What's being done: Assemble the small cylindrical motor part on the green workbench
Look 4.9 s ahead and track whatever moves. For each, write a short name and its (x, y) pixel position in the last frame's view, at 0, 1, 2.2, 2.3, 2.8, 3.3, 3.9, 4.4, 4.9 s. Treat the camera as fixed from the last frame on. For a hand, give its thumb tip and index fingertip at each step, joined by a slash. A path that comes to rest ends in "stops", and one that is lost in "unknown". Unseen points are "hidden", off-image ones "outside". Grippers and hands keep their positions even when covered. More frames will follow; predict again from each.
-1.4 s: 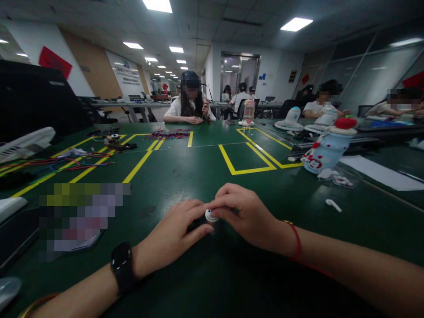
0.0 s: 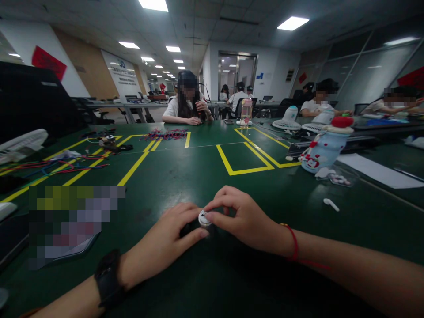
small silver cylindrical motor: (205, 221) (198, 222) (197, 222) (198, 224) (204, 229) (204, 224) (205, 228) (201, 222) (186, 219)
tiny dark metal gear: (204, 214) (214, 226) (203, 215) (196, 217) hidden hidden hidden (201, 216) (186, 212)
left hand: (206, 231)/(211, 224) (197, 235)/(198, 224) (197, 237)/(195, 222) (198, 236)/(197, 221) (204, 243)/(206, 224) (205, 234)/(211, 222) (207, 241)/(202, 221) (201, 235)/(198, 223) (186, 231)/(185, 221)
right hand: (207, 217)/(203, 214) (219, 228)/(214, 225) (206, 217)/(203, 212) (199, 220)/(196, 219) (204, 224)/(199, 222) (204, 220)/(202, 217) (207, 222)/(200, 221) (215, 215)/(206, 191) (235, 185)/(233, 185)

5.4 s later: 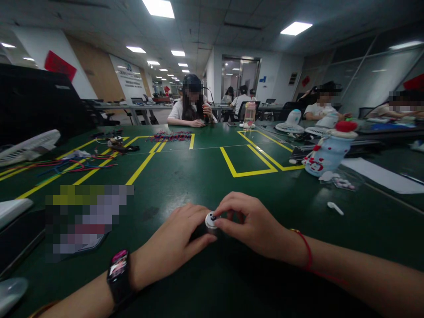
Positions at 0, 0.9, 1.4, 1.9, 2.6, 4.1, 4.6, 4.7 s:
small silver cylindrical motor: (211, 223) (198, 219) (195, 219) (211, 223) (208, 222) (195, 226) (193, 222) (192, 222)
tiny dark metal gear: (213, 217) (223, 223) (222, 225) (211, 213) (208, 216) (220, 225) stops
left hand: (214, 237)/(216, 225) (200, 233)/(204, 219) (198, 231)/(202, 219) (214, 235)/(217, 223) (208, 237)/(213, 222) (196, 238)/(194, 233) (194, 234)/(195, 229) (193, 234)/(196, 225)
right hand: (217, 224)/(214, 219) (226, 226)/(221, 221) (239, 193)/(237, 191) (216, 214)/(211, 213) (240, 198)/(229, 192) (223, 226)/(220, 225) (246, 178)/(243, 182) (252, 173)/(248, 177)

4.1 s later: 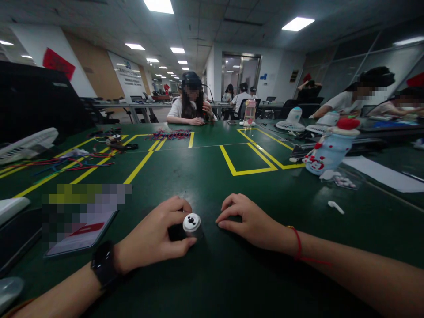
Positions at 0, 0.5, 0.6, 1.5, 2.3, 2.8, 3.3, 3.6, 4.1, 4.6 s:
small silver cylindrical motor: (192, 226) (190, 222) (189, 222) (208, 221) (185, 217) (204, 220) (205, 223) (195, 222) (193, 221) (201, 219)
tiny dark metal gear: (217, 224) (217, 227) (217, 227) (209, 212) (183, 210) (204, 215) (218, 210) (218, 225) (216, 226) (210, 209)
left hand: (192, 238)/(191, 233) (190, 233)/(191, 229) (190, 234)/(192, 225) (211, 233)/(209, 229) (185, 226)/(183, 225) (203, 233)/(206, 229) (205, 236)/(207, 229) (194, 232)/(194, 229) (194, 232)/(195, 221) (201, 229)/(202, 226)
right hand: (220, 226)/(217, 225) (245, 177)/(242, 181) (251, 171)/(247, 176) (213, 216)/(210, 212) (236, 187)/(234, 191) (214, 218)/(206, 214) (220, 213)/(218, 211) (221, 228)/(217, 226) (241, 183)/(237, 184) (211, 212)/(208, 209)

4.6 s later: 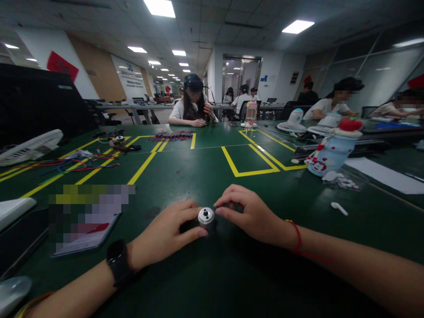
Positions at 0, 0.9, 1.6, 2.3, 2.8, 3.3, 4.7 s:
small silver cylindrical motor: (207, 219) (211, 216) (226, 210) (223, 199) (221, 201) (223, 199) (223, 197)
tiny dark metal gear: (215, 209) (211, 211) (206, 207) (201, 204) (213, 190) hidden hidden
left hand: (207, 230)/(207, 226) (206, 221)/(209, 204) (202, 203)/(206, 205) (198, 211)/(203, 199) (210, 190)/(216, 186) (220, 186)/(227, 186) (219, 186)/(225, 184)
right hand: (217, 213)/(214, 210) (218, 234)/(208, 202) (228, 226)/(223, 207) (224, 211)/(218, 196) (221, 215)/(216, 198) (218, 210)/(218, 199) (218, 208)/(216, 197)

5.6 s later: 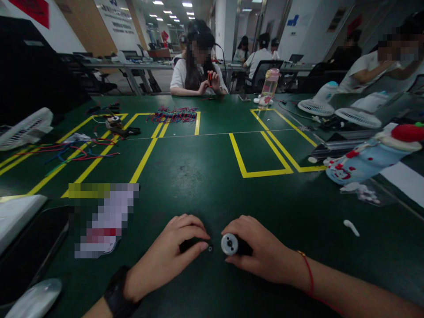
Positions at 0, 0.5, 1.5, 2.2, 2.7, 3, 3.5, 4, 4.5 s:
tiny dark metal gear: (210, 248) (210, 248) (230, 246) (231, 247) (212, 250) (210, 250) (210, 250) (228, 244) (229, 248)
left hand: (206, 242)/(210, 241) (203, 250)/(209, 240) (194, 218)/(198, 219) (226, 248)/(237, 248) (210, 251)/(216, 251) (197, 231)/(206, 226) (206, 255)/(211, 242) (224, 245)/(233, 244) (200, 230)/(206, 231)

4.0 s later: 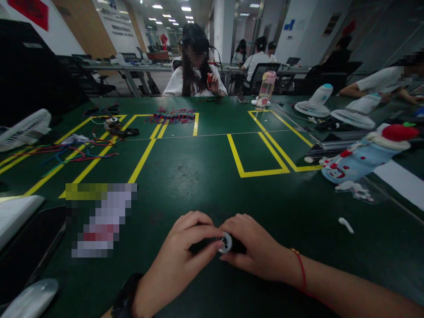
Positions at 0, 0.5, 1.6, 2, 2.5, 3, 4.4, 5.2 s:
tiny dark metal gear: (223, 239) (225, 243) (216, 242) (208, 246) (207, 244) (209, 244) (226, 243) (210, 241)
left hand: (219, 240)/(228, 239) (196, 226)/(202, 228) (211, 239)/(219, 241) (206, 246)/(211, 247) (183, 214)/(187, 215) (207, 246)/(210, 243) (189, 213)/(190, 213) (206, 239)/(214, 241)

